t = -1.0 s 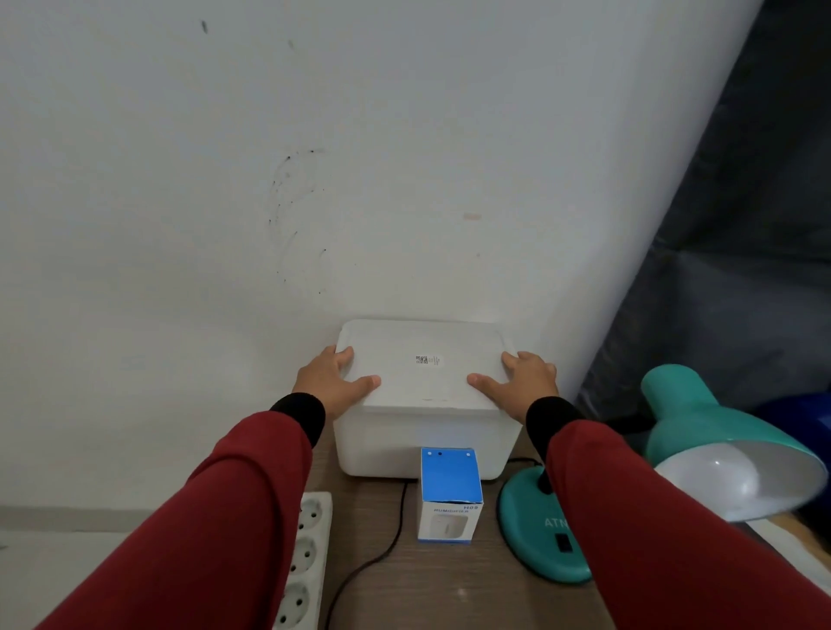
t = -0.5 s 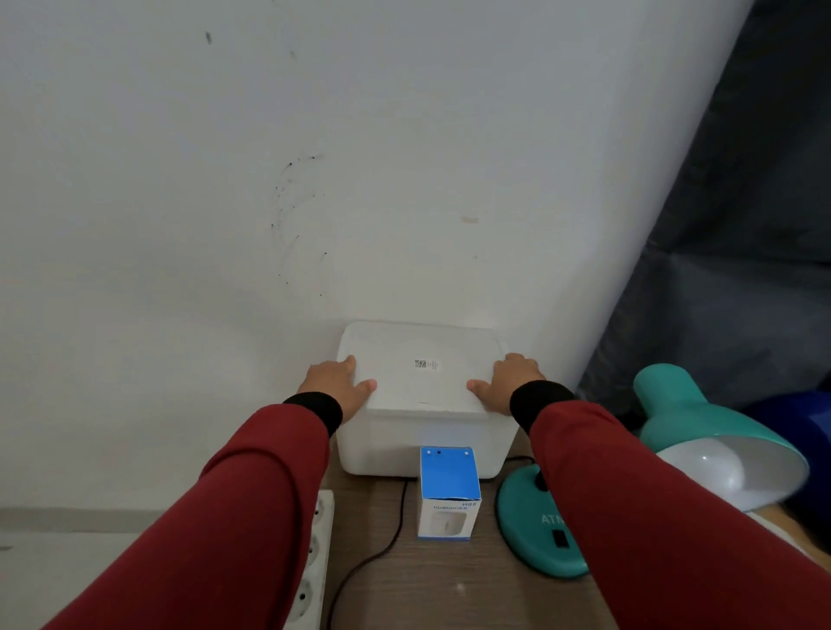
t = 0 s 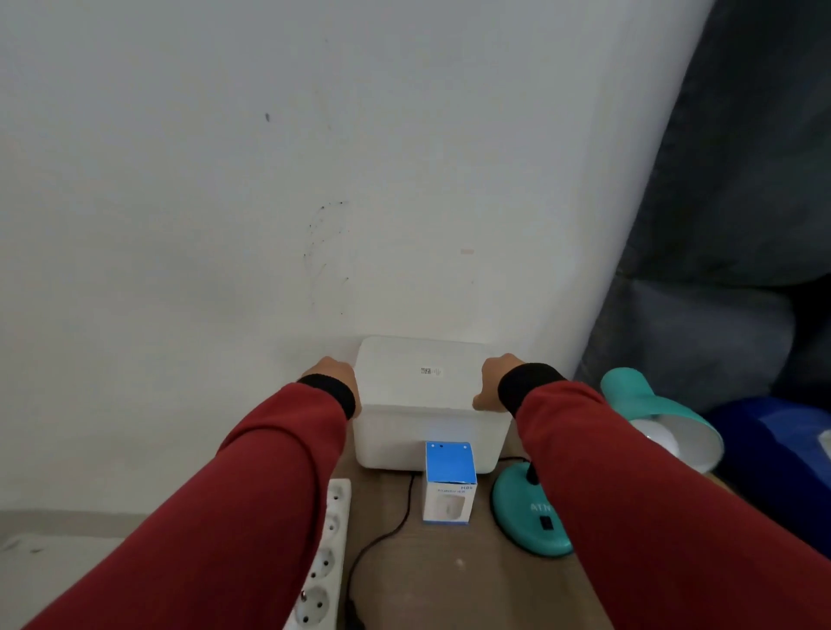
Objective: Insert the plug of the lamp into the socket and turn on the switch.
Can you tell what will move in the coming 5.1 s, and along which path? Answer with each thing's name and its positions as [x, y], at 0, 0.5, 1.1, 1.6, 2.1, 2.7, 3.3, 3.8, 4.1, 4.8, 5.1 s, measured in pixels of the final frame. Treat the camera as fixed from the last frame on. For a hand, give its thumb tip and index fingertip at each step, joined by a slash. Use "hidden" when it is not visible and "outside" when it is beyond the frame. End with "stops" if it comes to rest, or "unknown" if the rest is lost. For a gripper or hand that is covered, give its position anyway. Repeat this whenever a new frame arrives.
black lamp plug: [353, 617] [353, 617] [353, 617] [362, 606] [341, 569] [325, 563] [311, 585] [308, 599] stops
left hand: [345, 396]/[335, 395] [291, 486]/[271, 490] outside/[290, 608] outside/[287, 605] outside/[288, 604] outside/[288, 600] outside/[286, 597] outside/[286, 598] outside/[288, 597] [287, 611]/[273, 590] [322, 549]/[313, 531]
right hand: [479, 395]/[491, 388] [404, 493]/[417, 479] [343, 625]/[359, 578] [347, 624]/[348, 559] [323, 588]/[329, 546] [307, 580]/[320, 527] [301, 601]/[302, 568] [303, 590]/[308, 568] [304, 603]/[309, 580] [350, 574]/[365, 555] [391, 560]/[409, 527]

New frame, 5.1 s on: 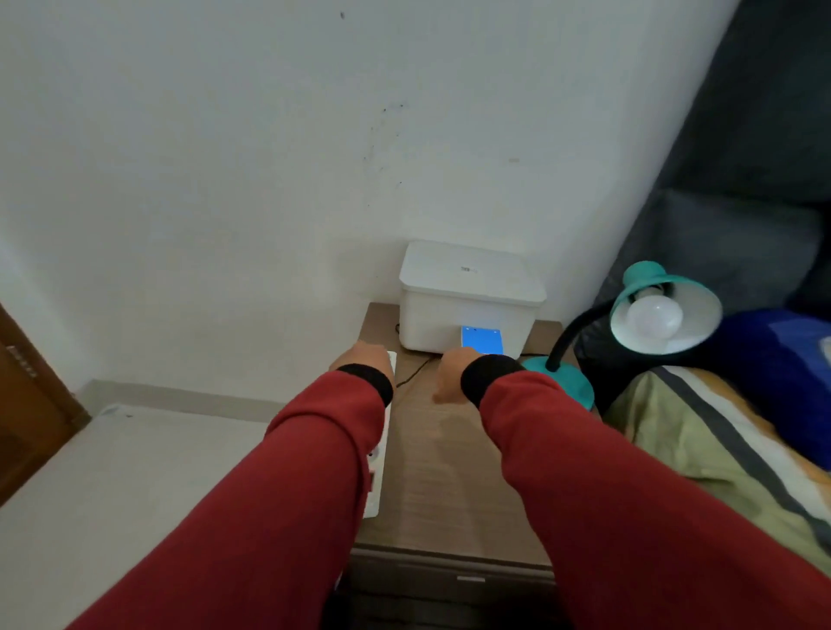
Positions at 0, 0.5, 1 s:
left hand: [381, 374]/[373, 367] [483, 358]/[477, 354] [546, 394]/[537, 375]
right hand: [433, 391]/[446, 376] [543, 382]/[553, 373] [565, 409]/[566, 385]

